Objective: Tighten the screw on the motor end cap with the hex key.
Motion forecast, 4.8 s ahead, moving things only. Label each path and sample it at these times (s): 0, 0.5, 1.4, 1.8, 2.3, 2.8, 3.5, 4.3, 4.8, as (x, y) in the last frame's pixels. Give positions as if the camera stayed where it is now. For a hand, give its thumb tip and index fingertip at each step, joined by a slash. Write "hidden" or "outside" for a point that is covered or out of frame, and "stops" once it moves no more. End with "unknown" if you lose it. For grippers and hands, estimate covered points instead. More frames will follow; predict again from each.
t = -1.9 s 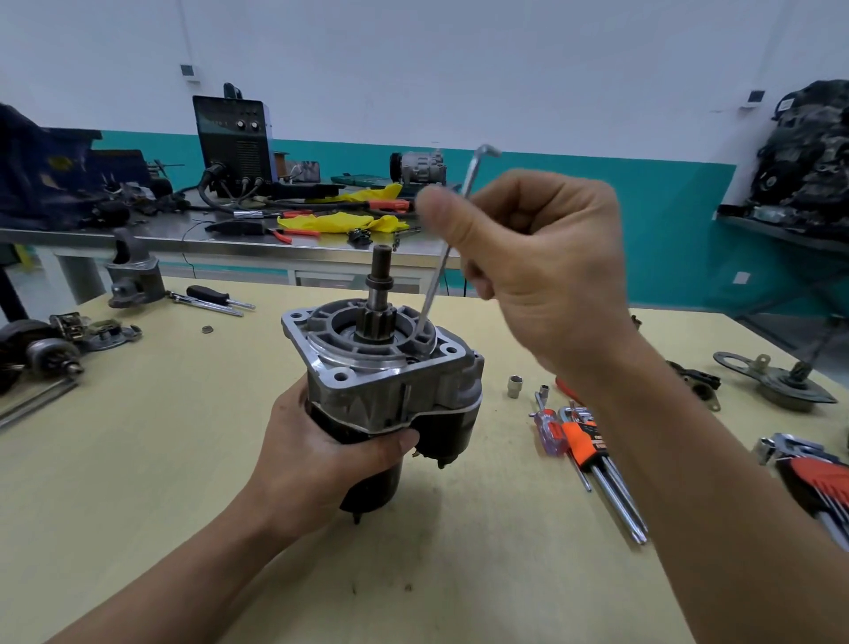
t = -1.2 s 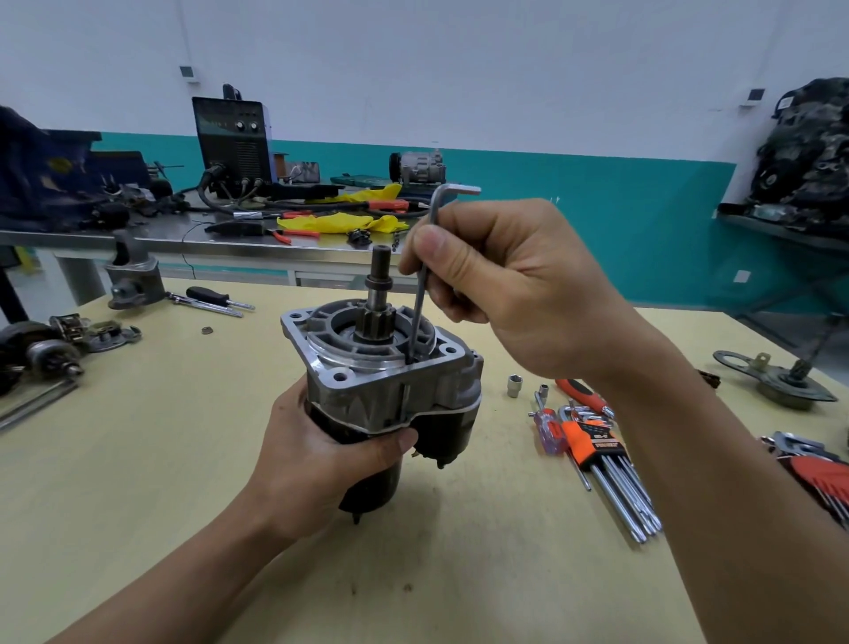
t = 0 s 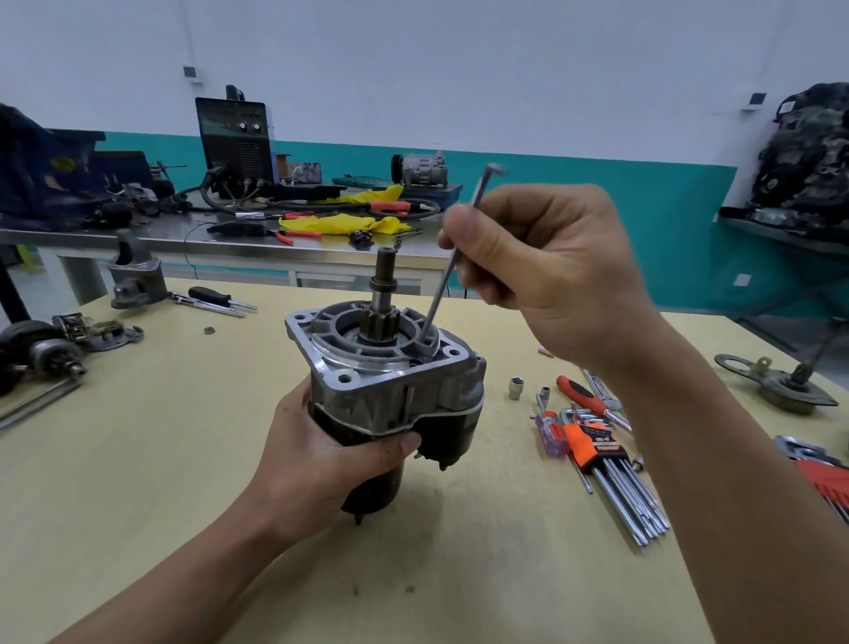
black and silver starter motor: (393, 388) (393, 387) (393, 387) (393, 388) (396, 389) (394, 389) (400, 389) (437, 409) (455, 419)
silver L-shaped hex key: (455, 250) (435, 271) (437, 270) (432, 274) (434, 275) (434, 272) (468, 273) (551, 322) (577, 352)
left hand: (412, 438)/(402, 367) (419, 443)/(405, 365) (412, 443)/(402, 367) (414, 444)/(402, 367) (417, 443)/(401, 364) (415, 438)/(400, 359) (425, 444)/(406, 366) (465, 466)/(449, 368) (479, 474)/(465, 374)
right hand: (451, 216)/(445, 246) (433, 242)/(412, 276) (435, 254)/(411, 280) (424, 263)/(400, 255) (403, 265)/(430, 283) (403, 263)/(426, 280) (460, 197)/(446, 206) (546, 248)/(528, 238) (638, 297)/(600, 297)

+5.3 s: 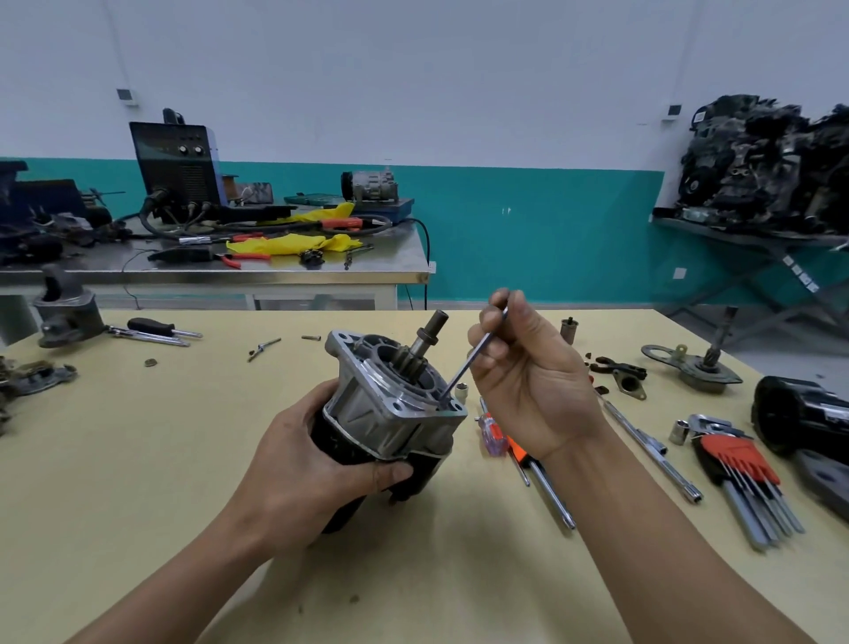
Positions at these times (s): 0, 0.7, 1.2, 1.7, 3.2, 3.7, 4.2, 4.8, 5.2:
black and silver starter motor: (385, 425) (385, 420) (382, 423) (406, 452) (375, 498) (373, 497) (376, 496) (376, 497) (373, 485)
silver L-shaped hex key: (479, 349) (516, 290) (413, 301) (485, 345) (509, 534) (513, 545) (513, 546) (505, 535) (500, 519)
left hand: (408, 479)/(388, 387) (417, 478)/(378, 396) (427, 450)/(383, 381) (447, 508)/(400, 417) (410, 578)/(400, 445) (418, 572)/(396, 432) (416, 550)/(391, 431) (415, 562)/(398, 433) (413, 551)/(389, 428)
right hand: (520, 307)/(491, 306) (534, 273)/(509, 276) (427, 265)/(404, 289) (505, 324)/(476, 329) (528, 538)/(514, 529) (528, 552)/(515, 536) (520, 553)/(508, 542) (496, 520)/(499, 541) (502, 494)/(516, 547)

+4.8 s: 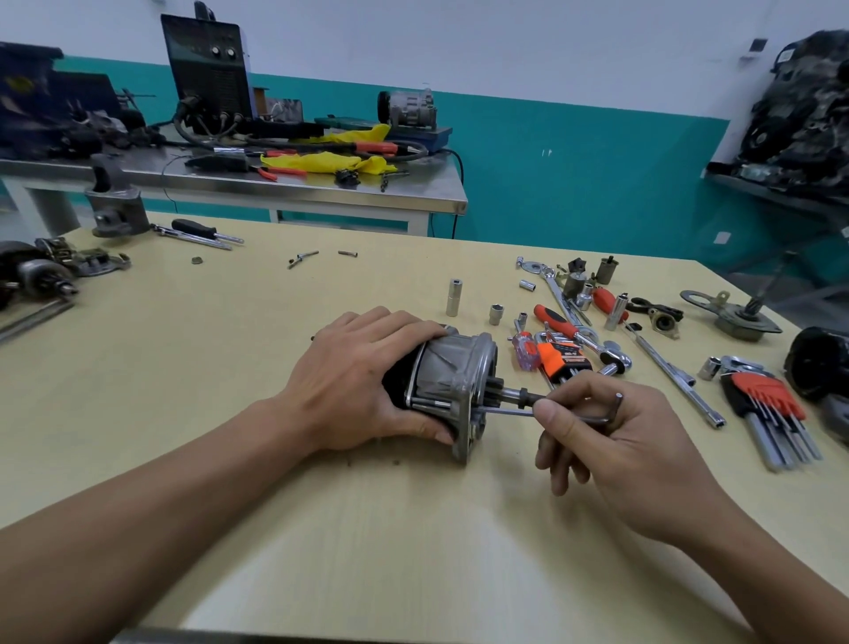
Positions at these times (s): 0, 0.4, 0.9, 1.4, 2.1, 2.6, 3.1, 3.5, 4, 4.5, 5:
black and silver starter motor: (422, 381) (419, 371) (376, 348) (381, 349) stops
silver L-shaped hex key: (547, 416) (537, 410) (543, 388) stops
left hand: (456, 437)/(444, 330) (455, 428)/(436, 325) (528, 429)/(520, 367) (505, 372)/(495, 375) (509, 377)/(498, 372) (508, 378)/(497, 373) stops
right hand: (540, 401)/(539, 421) (542, 388)/(549, 435) (552, 349)/(589, 416) (606, 386)/(587, 393) (580, 381)/(581, 422) (577, 420)/(570, 383) (576, 352)/(564, 411) (576, 394)/(575, 380) (577, 371)/(576, 441) (578, 415)/(563, 387) (578, 361)/(563, 384)

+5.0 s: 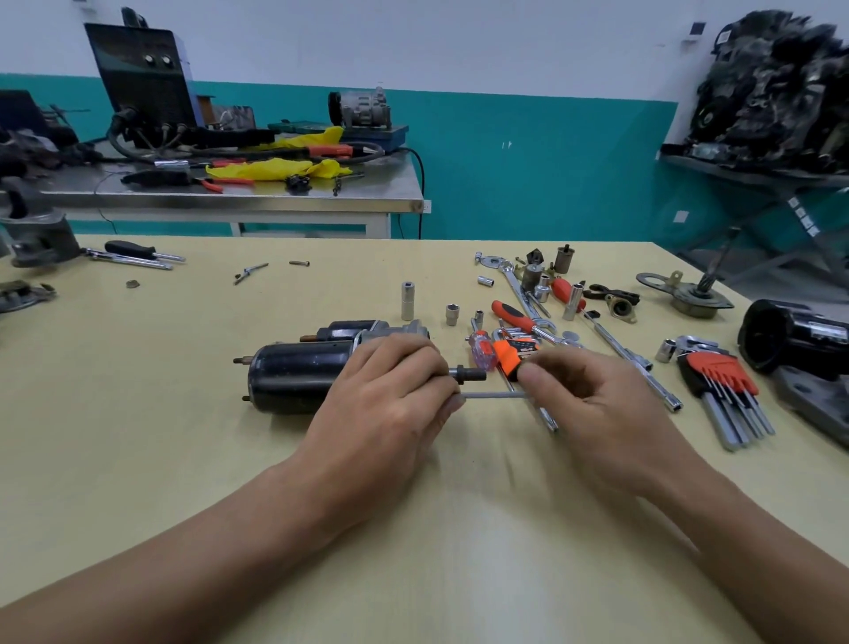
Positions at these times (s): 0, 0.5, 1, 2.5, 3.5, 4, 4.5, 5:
black and silver starter motor: (320, 368) (320, 368) (319, 368) (320, 369) (322, 369) (372, 374) (314, 366) (308, 366)
silver L-shaped hex key: (494, 394) (494, 389) (491, 395) (493, 400) (493, 420) (478, 400) (474, 399) (481, 407)
left hand: (456, 383)/(439, 383) (456, 383)/(442, 382) (456, 389)/(440, 387) (455, 388)/(438, 389) (455, 391)/(433, 392) (450, 418)/(419, 326) (453, 397)/(439, 391) (449, 400)/(440, 399)
right hand: (521, 361)/(514, 385) (524, 384)/(542, 370) (516, 389)/(535, 419) (527, 405)/(529, 389) (507, 388)/(520, 442) (526, 371)/(529, 425) (497, 363)/(521, 421) (510, 413)/(519, 404)

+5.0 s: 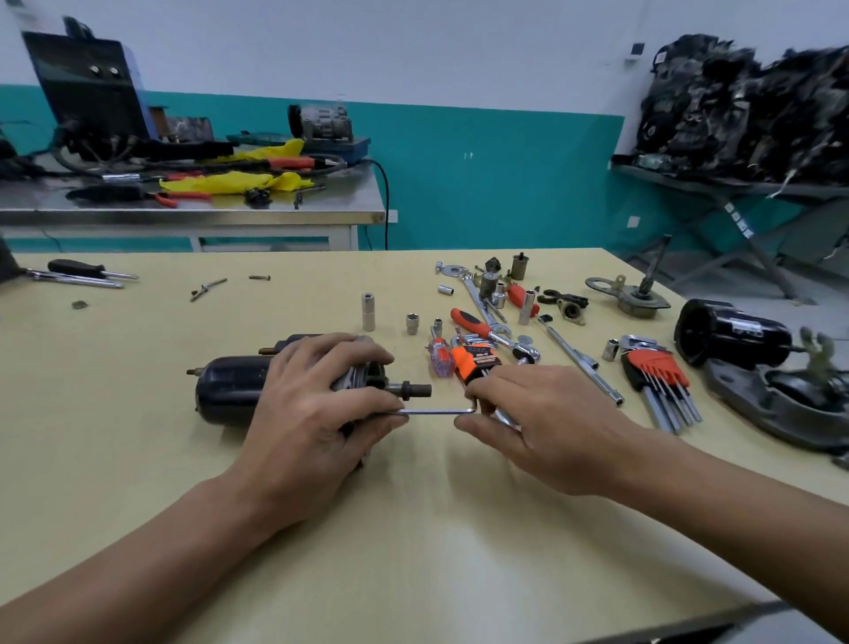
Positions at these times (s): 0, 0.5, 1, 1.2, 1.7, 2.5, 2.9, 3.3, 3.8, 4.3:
black and silver starter motor: (263, 381) (261, 382) (260, 382) (260, 382) (257, 381) (258, 382) (258, 383) (259, 382) (256, 382) (316, 385)
silver L-shaped hex key: (435, 412) (430, 405) (433, 408) (431, 403) (428, 407) (425, 408) (427, 406) (435, 408) (430, 415) (464, 371)
left hand: (403, 407)/(397, 406) (402, 406)/(399, 404) (403, 404)/(399, 403) (399, 401)/(396, 403) (401, 400)/(392, 404) (408, 403)/(390, 404) (405, 399)/(386, 403) (404, 399)/(386, 406) (400, 405)/(377, 411) (357, 429)/(349, 335)
right hand: (461, 416)/(473, 407) (447, 383)/(464, 438) (454, 358)/(464, 424) (448, 357)/(465, 424) (446, 398)/(479, 458) (449, 365)/(464, 429) (441, 392)/(457, 382) (452, 399)/(464, 365) (444, 413)/(470, 436) (499, 368)/(479, 387)

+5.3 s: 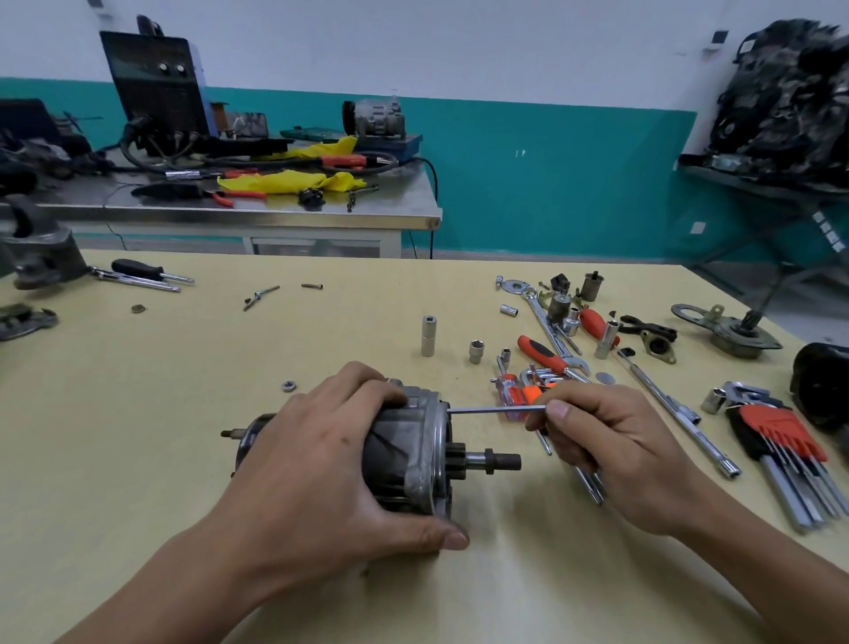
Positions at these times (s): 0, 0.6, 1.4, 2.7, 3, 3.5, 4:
black and silver starter motor: (387, 455) (382, 457) (384, 454) (384, 482) stops
silver L-shaped hex key: (507, 409) (504, 404) (508, 415) (523, 403) stops
left hand: (470, 568)/(422, 414) (420, 541)/(422, 407) (422, 539)/(427, 406) (498, 407)/(510, 419) (494, 406)/(509, 417) (494, 398)/(501, 408) (492, 396)/(500, 410)
right hand: (549, 402)/(526, 429) (549, 397)/(525, 424) (540, 412)/(524, 406) (559, 421)/(552, 383) (552, 422)/(547, 390) (537, 351)/(548, 414) (546, 399)/(566, 417)

